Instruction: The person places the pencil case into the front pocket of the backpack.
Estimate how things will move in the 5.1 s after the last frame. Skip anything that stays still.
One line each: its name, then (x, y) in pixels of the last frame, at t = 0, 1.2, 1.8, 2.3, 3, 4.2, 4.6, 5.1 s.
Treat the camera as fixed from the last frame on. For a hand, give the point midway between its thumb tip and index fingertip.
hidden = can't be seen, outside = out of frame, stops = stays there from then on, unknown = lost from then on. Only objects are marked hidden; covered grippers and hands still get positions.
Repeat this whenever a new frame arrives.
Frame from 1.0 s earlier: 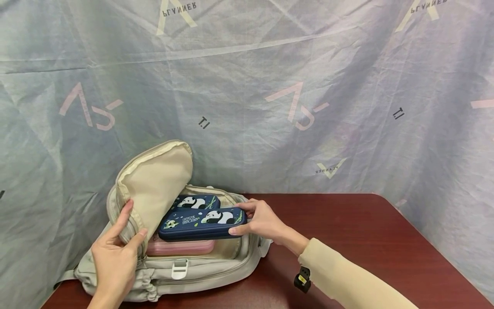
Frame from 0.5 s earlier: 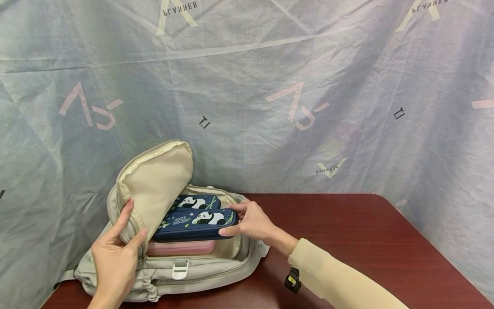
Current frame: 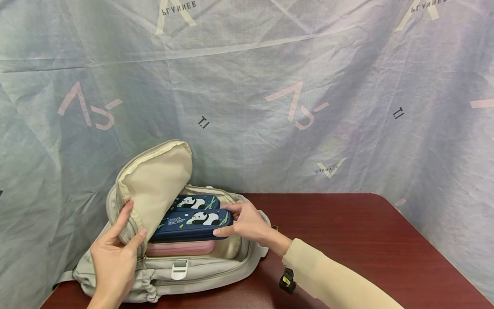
navy panda pencil case: (190, 225) (183, 225) (183, 224) (182, 224) stops
right hand: (215, 222) (206, 221) (208, 222) (207, 223) (201, 224) (212, 214) (219, 204) (213, 204)

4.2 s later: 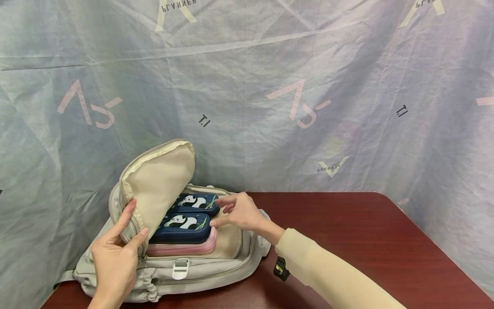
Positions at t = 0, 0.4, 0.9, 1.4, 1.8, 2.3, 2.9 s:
left hand: (142, 215) (141, 215) (142, 215) (143, 215) (144, 216) (154, 219) (179, 237)
right hand: (213, 214) (220, 204) (215, 203) (210, 203) (211, 203) (232, 205) (274, 224)

